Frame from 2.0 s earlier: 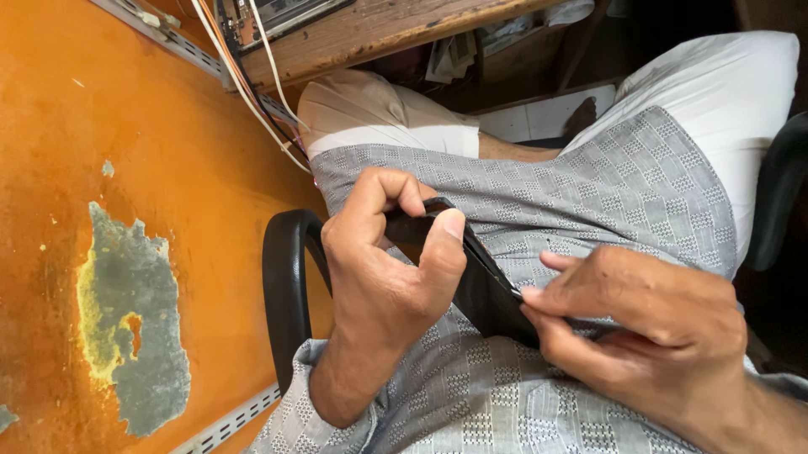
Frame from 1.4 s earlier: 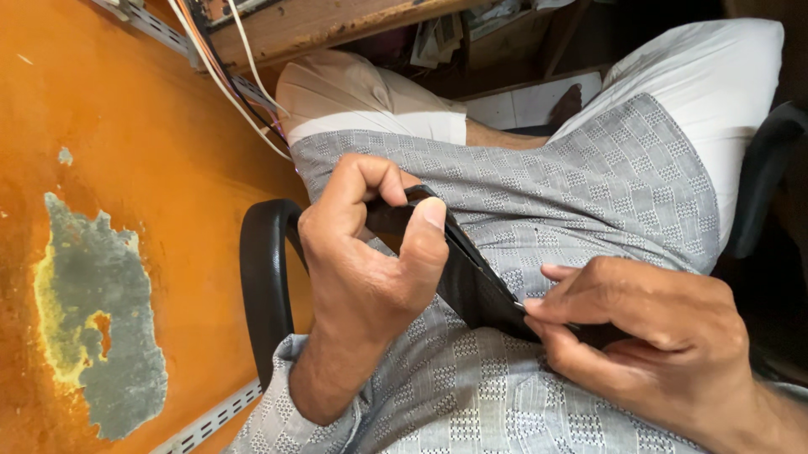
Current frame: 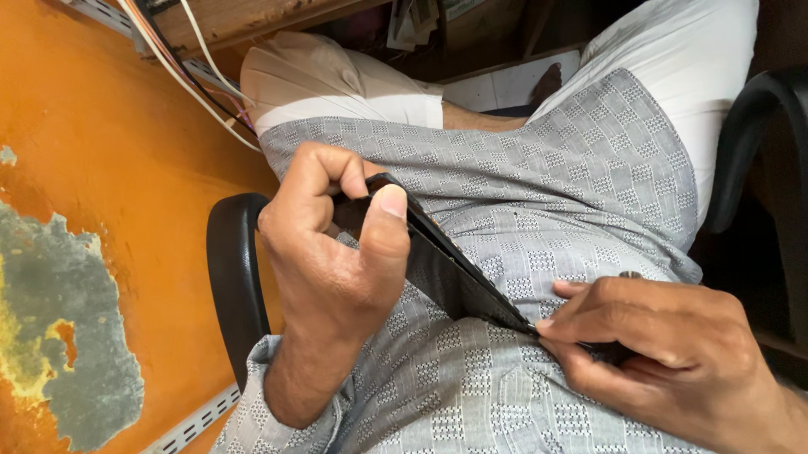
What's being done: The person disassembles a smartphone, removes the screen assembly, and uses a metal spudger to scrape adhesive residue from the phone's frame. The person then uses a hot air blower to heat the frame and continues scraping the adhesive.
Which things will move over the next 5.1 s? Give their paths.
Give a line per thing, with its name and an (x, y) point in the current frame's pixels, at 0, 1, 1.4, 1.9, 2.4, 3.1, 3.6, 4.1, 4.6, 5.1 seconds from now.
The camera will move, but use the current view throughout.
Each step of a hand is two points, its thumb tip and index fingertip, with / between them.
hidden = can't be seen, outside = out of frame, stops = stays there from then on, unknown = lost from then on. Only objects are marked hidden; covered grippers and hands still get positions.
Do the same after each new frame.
smartphone body frame: (452, 252) (397, 286) (394, 300) (451, 254) (449, 269) (466, 231) (471, 232) (486, 221) (478, 247) (465, 230)
phone screen assembly: (439, 267) (392, 297) (386, 316) (440, 273) (445, 296) (470, 268) (462, 261) (483, 237) (486, 248) (475, 229)
thin flat metal pry blade: (533, 328) hidden hidden (552, 280) (665, 198) (596, 206) (598, 213) (606, 151) (588, 99) (533, 158)
left hand: (388, 190)/(363, 200) (299, 242)/(292, 230) (292, 265)/(293, 244) (413, 185)/(373, 196) (380, 236)/(443, 206) (410, 261)/(544, 206) (399, 253)/(585, 97) (467, 200)/(568, 90) (482, 211)/(524, 113) (457, 162)/(466, 96)
right hand: (551, 351)/(552, 334) (654, 309)/(644, 287) (710, 268)/(690, 261) (567, 295)/(557, 261) (674, 181)/(655, 176) (591, 233)/(599, 183) (609, 228)/(619, 197) (599, 168)/(601, 150) (595, 115)/(603, 82) (542, 165)/(549, 125)

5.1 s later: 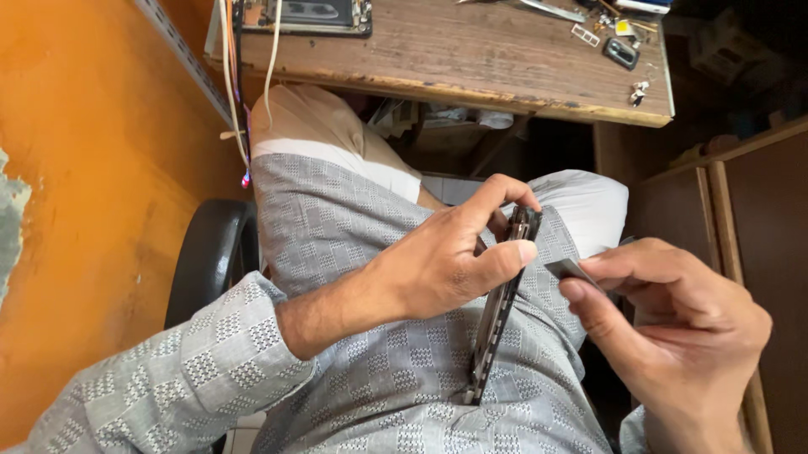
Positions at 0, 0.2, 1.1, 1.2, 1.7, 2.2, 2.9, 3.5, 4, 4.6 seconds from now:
smartphone body frame: (500, 306) (500, 302) (489, 300) (487, 302) (490, 302) (496, 300) (469, 289) (476, 293) (499, 289) (513, 286)
phone screen assembly: (509, 309) (509, 303) (507, 297) (505, 299) (508, 300) (511, 301) (489, 286) (496, 291) (509, 284) (529, 289)
thin flat metal pry blade: (571, 272) (545, 280) (520, 292) (519, 304) (514, 352) (515, 375) (651, 363) (621, 312) (536, 257) (546, 264)
left hand: (527, 255)/(529, 207) (528, 244)/(522, 199) (516, 245)/(488, 193) (516, 249)/(486, 195) (513, 251)/(488, 198) (514, 247)/(492, 198) (470, 230)/(488, 185) (476, 259)/(492, 186) (499, 272)/(516, 184) (497, 300)/(531, 199)
right hand: (575, 281)/(592, 256) (549, 289)/(564, 263) (520, 302)/(544, 312) (522, 315)/(548, 327) (520, 359)/(540, 371) (520, 382)/(548, 397) (659, 371)/(652, 368) (639, 323)/(636, 302) (505, 340)/(512, 257) (510, 343)/(526, 257)

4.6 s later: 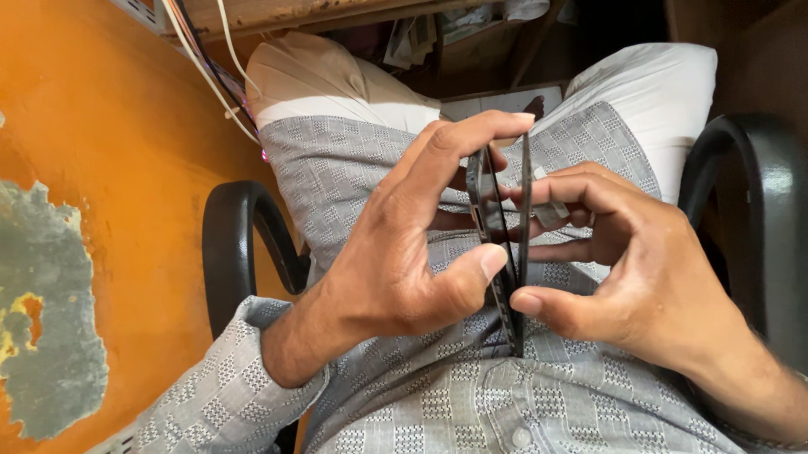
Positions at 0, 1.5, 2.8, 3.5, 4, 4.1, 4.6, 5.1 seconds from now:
smartphone body frame: (495, 246) (386, 178) (423, 155) (461, 169) (441, 178) (434, 185) (442, 182) (447, 181)
phone screen assembly: (524, 240) (688, 206) (687, 146) (692, 157) (683, 143) (684, 148) (725, 118) (738, 118)
thin flat metal pry blade: (547, 202) (724, 94) hidden hidden hidden hidden hidden hidden
left hand: (479, 266)/(499, 133) (366, 229)/(308, 46) (387, 230)/(289, 59) (378, 246)/(314, 40) (276, 231)/(314, 65) (309, 183)/(326, 93) (357, 245)/(323, 64) (362, 242)/(328, 71)
right hand: (516, 302)/(525, 197) (676, 282)/(704, 132) (716, 172)/(706, 141) (737, 173)/(716, 136) (744, 157)/(726, 104) (746, 158)/(720, 110) (792, 129)/(776, 96) (805, 135)/(779, 99)

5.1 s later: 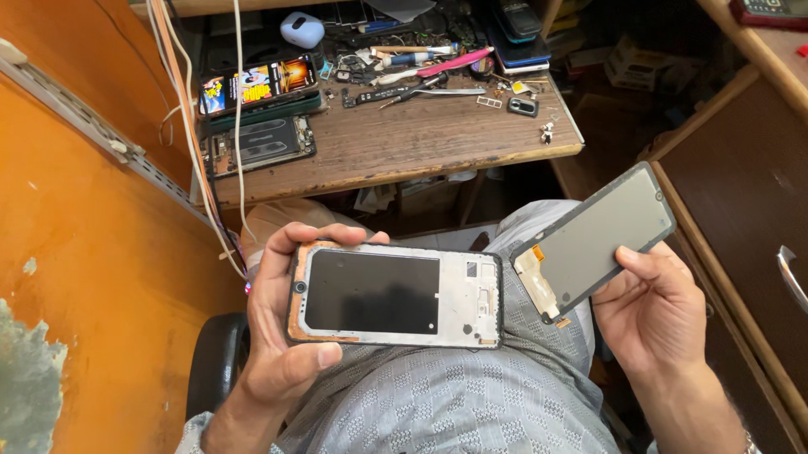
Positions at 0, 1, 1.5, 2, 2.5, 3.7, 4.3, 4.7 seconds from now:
smartphone body frame: (396, 295) (377, 243) (386, 173) (338, 266) (370, 169) (375, 112) (406, 129) (418, 140)
phone screen assembly: (593, 242) (541, 208) outside (633, 14) hidden hidden hidden hidden
left hand: (342, 338)/(322, 232) (339, 278)/(316, 182) (338, 188)/(340, 117) (281, 244)/(290, 232) (329, 179)/(328, 144) (348, 125)/(327, 86) (376, 152)/(361, 101) (388, 167)/(367, 116)
right hand: (632, 252)/(612, 230) (579, 204)/(552, 184) outside outside outside (450, 143)/(435, 120) (455, 166)/(462, 94) (467, 172)/(468, 100)

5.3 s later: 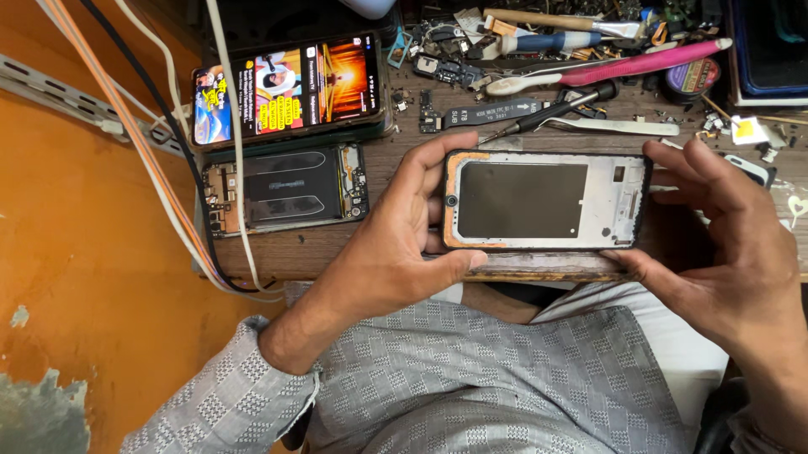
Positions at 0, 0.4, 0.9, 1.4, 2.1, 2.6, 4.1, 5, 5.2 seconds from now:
smartphone body frame: (545, 201) (546, 200) (534, 210) (528, 209) (524, 212) (521, 219) (522, 227) stops
curved metal tweezers: (615, 126) (615, 126) (615, 126) (607, 120) (801, 207) outside (637, 278) (669, 265) (682, 271)
left hand: (484, 259)/(471, 137) (483, 258)/(469, 140) (474, 253)/(479, 152) (474, 264)/(480, 157) (459, 259)/(480, 159) (470, 267)/(479, 164) (508, 276)/(476, 143) (500, 274)/(467, 153) (501, 271)/(470, 155)
right hand: (618, 257)/(689, 146) (616, 254)/(685, 144) (646, 212)/(665, 151) (621, 132)/(622, 112) (745, 190)/(784, 168) (776, 291)/(804, 291) (596, 263)/(579, 253) (575, 248)/(588, 255) (596, 242)/(599, 261)

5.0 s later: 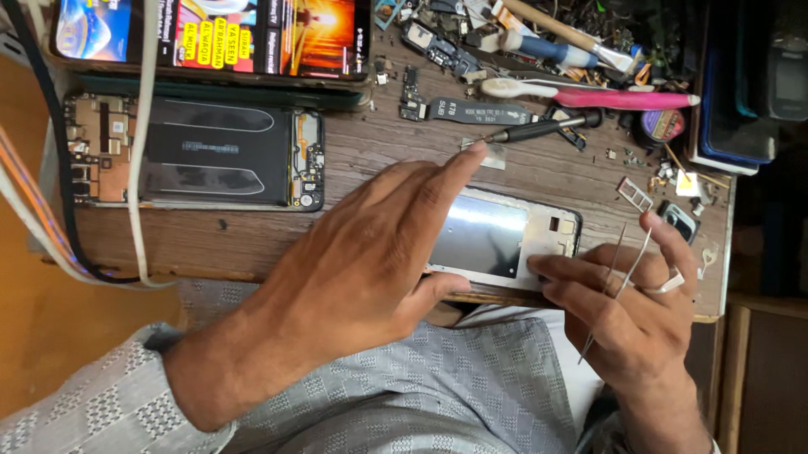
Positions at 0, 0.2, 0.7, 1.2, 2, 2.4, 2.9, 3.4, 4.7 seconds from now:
curved metal tweezers: (611, 296) (619, 304) (611, 293) (598, 276) (662, 330) (639, 336) (632, 345) (626, 373) (666, 354)
left hand: (467, 294)/(472, 147) (468, 291)/(471, 149) (465, 291)/(471, 157) (469, 290)/(475, 162) (468, 295)/(476, 179) (471, 290)/(477, 203) (476, 289)/(486, 201) stops
right hand: (542, 272)/(562, 286) (564, 269)/(571, 294) (556, 281)/(551, 282) (539, 293)/(541, 248) (648, 296)/(654, 270) (605, 283)/(626, 275) (604, 289)/(615, 291) (599, 312)/(609, 312) (640, 307)/(653, 284)

